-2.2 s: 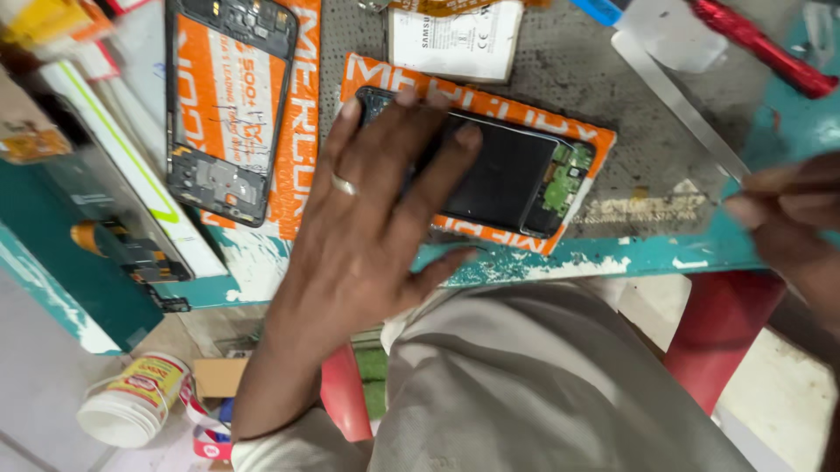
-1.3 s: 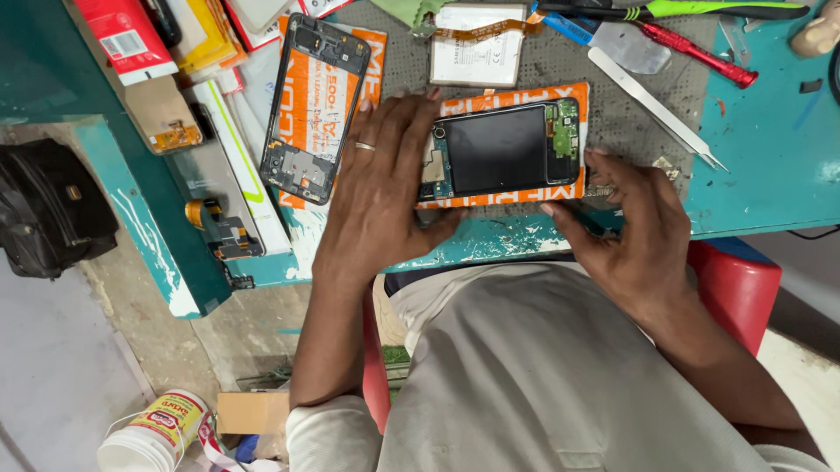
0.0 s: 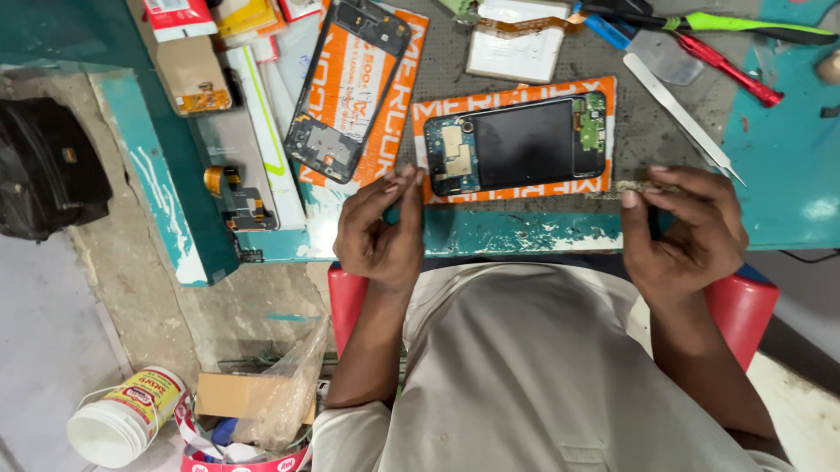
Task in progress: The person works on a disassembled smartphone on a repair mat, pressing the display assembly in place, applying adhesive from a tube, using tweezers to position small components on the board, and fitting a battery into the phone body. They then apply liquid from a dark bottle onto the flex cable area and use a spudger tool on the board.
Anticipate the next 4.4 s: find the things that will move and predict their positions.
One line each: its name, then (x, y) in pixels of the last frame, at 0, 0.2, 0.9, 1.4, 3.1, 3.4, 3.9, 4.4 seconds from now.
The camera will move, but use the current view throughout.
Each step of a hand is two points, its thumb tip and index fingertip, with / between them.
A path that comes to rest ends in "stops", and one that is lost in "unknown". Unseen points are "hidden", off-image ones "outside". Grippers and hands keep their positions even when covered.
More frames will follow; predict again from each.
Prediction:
red and white glue tube: (178, 14) (178, 14) (178, 14) (178, 14) outside (473, 172) (520, 197) (522, 185)
white glue tube cap: hidden hidden hidden hidden hidden (363, 108) (419, 159) (409, 150)
left hand: (415, 176)/(394, 188) (438, 179)/(420, 188) (640, 383)/(655, 260) (629, 372)/(643, 268) outside (485, 211)/(423, 102) (409, 168)/(438, 144) (400, 150)/(398, 141)
right hand: (632, 190)/(653, 194) (654, 186)/(674, 186) (638, 196)/(640, 178) (603, 198)/(623, 194) (727, 180)/(722, 150) (566, 216)/(550, 160) (594, 207)/(573, 190) (602, 193)/(587, 180)

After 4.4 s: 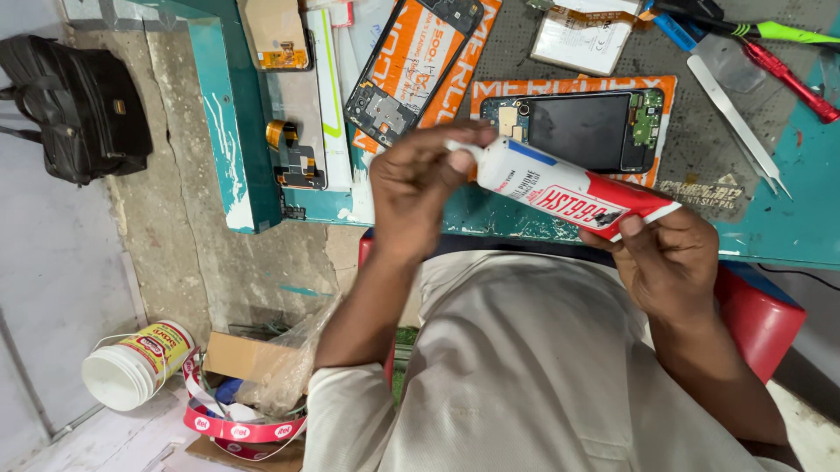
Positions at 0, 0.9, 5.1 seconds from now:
red and white glue tube: (567, 191) (777, 242) hidden
left hand: (451, 147)/(451, 138) (603, 236)/(565, 153) (672, 255)/(642, 152)
right hand: (636, 215)/(622, 201) outside unknown

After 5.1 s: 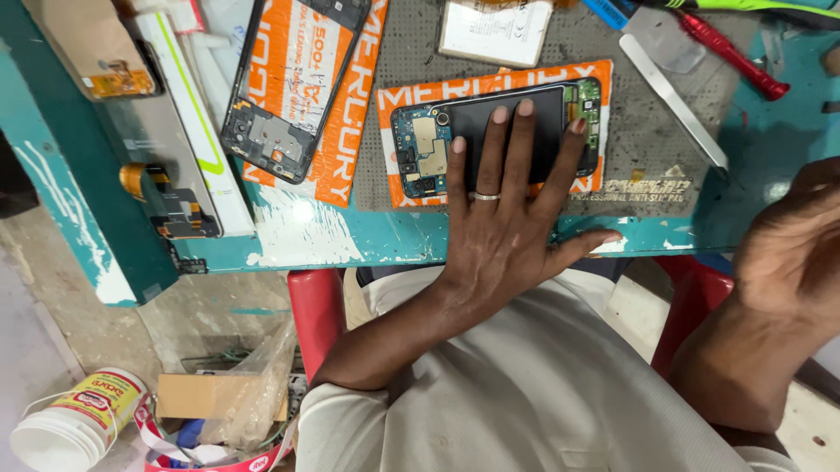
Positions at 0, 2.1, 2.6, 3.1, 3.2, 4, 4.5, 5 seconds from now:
red and white glue tube: hidden (368, 285) (356, 282) (402, 288) (452, 282) (539, 281) stops
white glue tube cap: hidden hidden hidden hidden (780, 60) (599, 216) (590, 219) (589, 220)
left hand: (619, 236)/(578, 132) (373, 258)/(337, 196) (363, 259)/(326, 195) (432, 286)/(404, 207) (490, 303)/(464, 224) (561, 303)/(531, 223) stops

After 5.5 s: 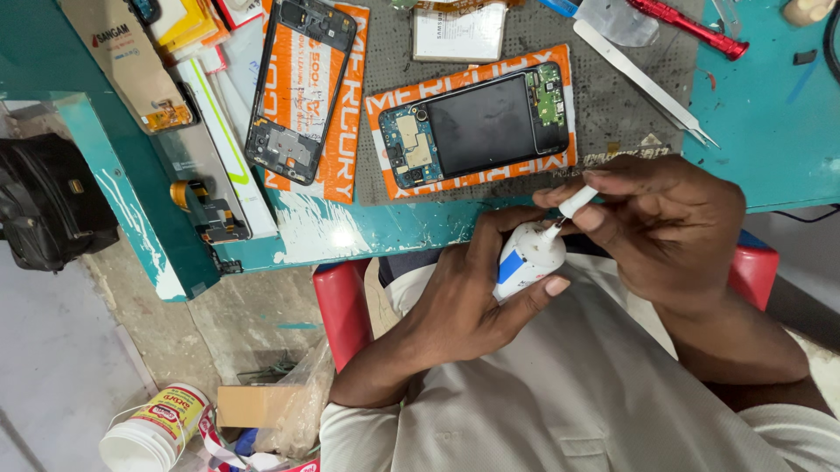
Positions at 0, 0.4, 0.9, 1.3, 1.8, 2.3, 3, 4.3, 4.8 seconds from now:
red and white glue tube: (528, 260) (522, 253) (492, 229) (351, 144) (177, 40) (169, 61) stops
white glue tube cap: (579, 201) (548, 218) (526, 204) hidden hidden hidden hidden hidden hidden
left hand: (559, 282)/(527, 212) (555, 270)/(519, 204) (515, 239)/(485, 179) unknown
right hand: (584, 208)/(592, 177) (567, 220)/(559, 195) (529, 192)/(539, 181) (645, 161)/(665, 105) (580, 160)/(584, 118) (562, 179)/(562, 120) (565, 170)/(556, 119) (568, 171)/(561, 120) (564, 178)/(558, 125)

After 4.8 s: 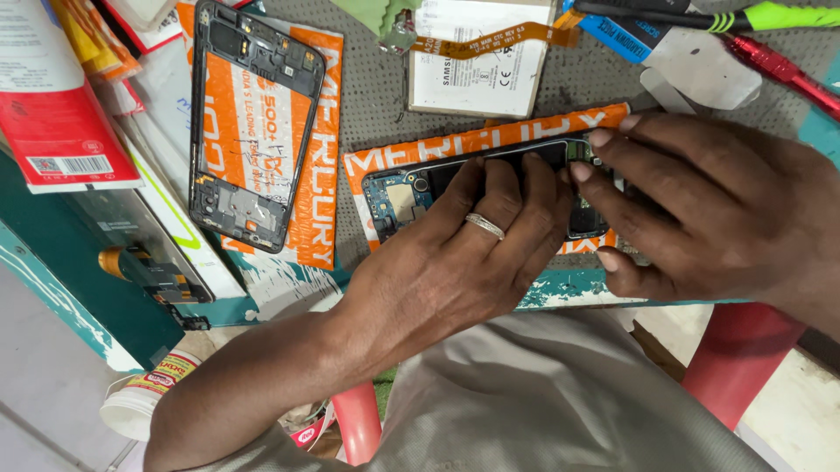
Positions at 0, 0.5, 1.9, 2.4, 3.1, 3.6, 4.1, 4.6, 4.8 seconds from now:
metal tweezers: (667, 93) (667, 93) (688, 130) (704, 152) (726, 181) (714, 167) (701, 176) stops
left hand: (518, 232)/(557, 159) (511, 237)/(554, 162) (504, 235)/(545, 165) (505, 232)/(539, 165) (489, 243)/(533, 171) (482, 247)/(524, 175) (486, 246)/(526, 176) stops
right hand: (593, 230)/(589, 157) (609, 227)/(594, 168) (707, 229)/(728, 191) (765, 189)/(789, 170) (695, 195)/(717, 161) (654, 177)/(681, 153) (645, 177)/(627, 182) (638, 176)/(616, 171) (637, 179)/(618, 174)

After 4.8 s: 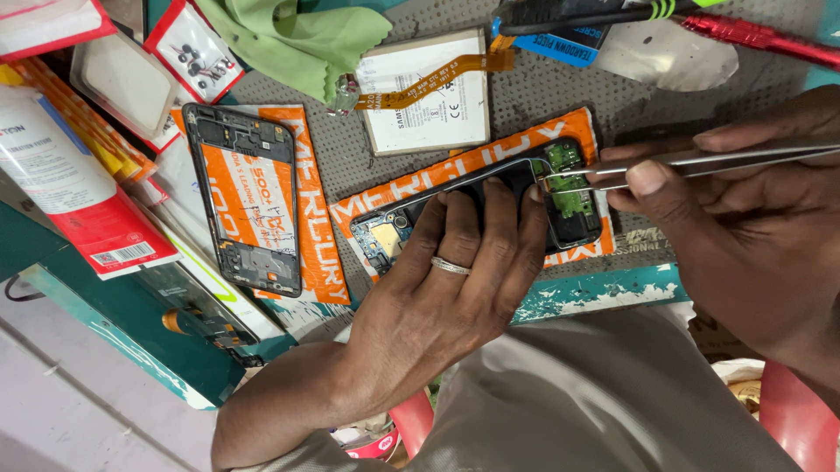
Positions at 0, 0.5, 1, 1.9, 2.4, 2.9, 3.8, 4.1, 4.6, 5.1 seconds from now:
metal tweezers: (702, 161) (697, 163) (694, 165) (690, 167) (684, 170) (682, 170) (679, 170) stops
right hand: (647, 166)/(627, 162) (645, 167)/(628, 175) (645, 163)/(627, 180) (644, 165)/(628, 175) (643, 167)/(630, 184) (640, 169)/(627, 186) (639, 166)/(628, 180) (637, 165)/(629, 183) (638, 166)/(626, 184) (635, 168)/(623, 175)

